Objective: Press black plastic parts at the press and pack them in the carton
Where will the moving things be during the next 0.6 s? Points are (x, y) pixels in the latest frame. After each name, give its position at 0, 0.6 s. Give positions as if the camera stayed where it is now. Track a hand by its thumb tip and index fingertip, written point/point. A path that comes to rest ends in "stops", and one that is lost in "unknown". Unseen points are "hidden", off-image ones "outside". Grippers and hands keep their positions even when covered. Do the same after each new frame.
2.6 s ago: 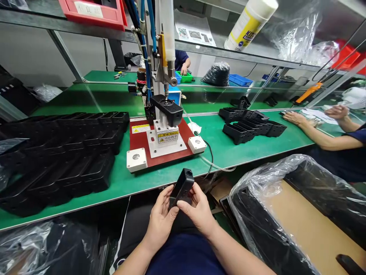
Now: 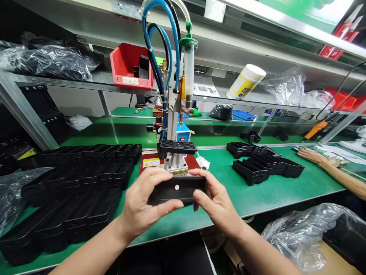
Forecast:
black plastic housing: (177, 190) (179, 143)
left hand: (180, 202)/(172, 176) (177, 134)/(175, 136)
right hand: (192, 190)/(189, 175) (187, 144)/(187, 134)

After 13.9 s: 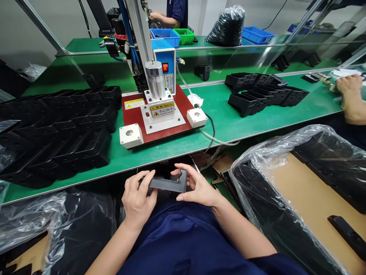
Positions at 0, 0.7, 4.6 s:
left hand: (151, 183)/(154, 171) (166, 190)/(157, 172) outside
right hand: (177, 204)/(175, 166) (178, 192)/(180, 159) (216, 114)/(216, 118)

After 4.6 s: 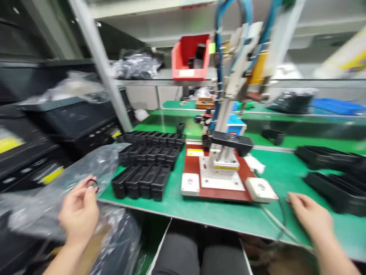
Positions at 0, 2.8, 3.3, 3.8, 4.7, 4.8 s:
black plastic housing: hidden hidden hidden outside (239, 244) (239, 245)

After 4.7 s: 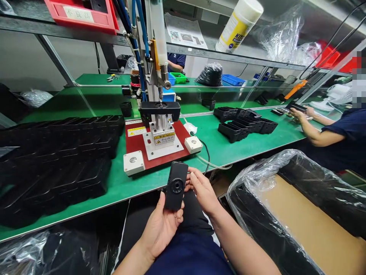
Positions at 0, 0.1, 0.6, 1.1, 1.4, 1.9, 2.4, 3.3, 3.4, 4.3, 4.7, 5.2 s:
black plastic housing: (176, 186) (176, 187) (184, 190) (186, 191) (180, 183) (184, 183) (167, 115) (162, 102) stops
left hand: (165, 192)/(180, 195) (166, 193)/(181, 195) (173, 196)/(190, 202) (174, 197)/(192, 207) (170, 189)/(184, 189) (177, 197)/(175, 184) (149, 117)/(154, 105) (144, 92)/(150, 87) (144, 93)/(153, 91) (144, 95)/(153, 95) stops
right hand: (190, 173)/(182, 170) (190, 173)/(182, 171) (189, 177)/(189, 167) (191, 177)/(188, 171) (184, 200)/(190, 164) (200, 189)/(195, 159) (176, 126)/(175, 116) (177, 93)/(167, 89) (177, 93)/(167, 87) (177, 92)/(166, 93) stops

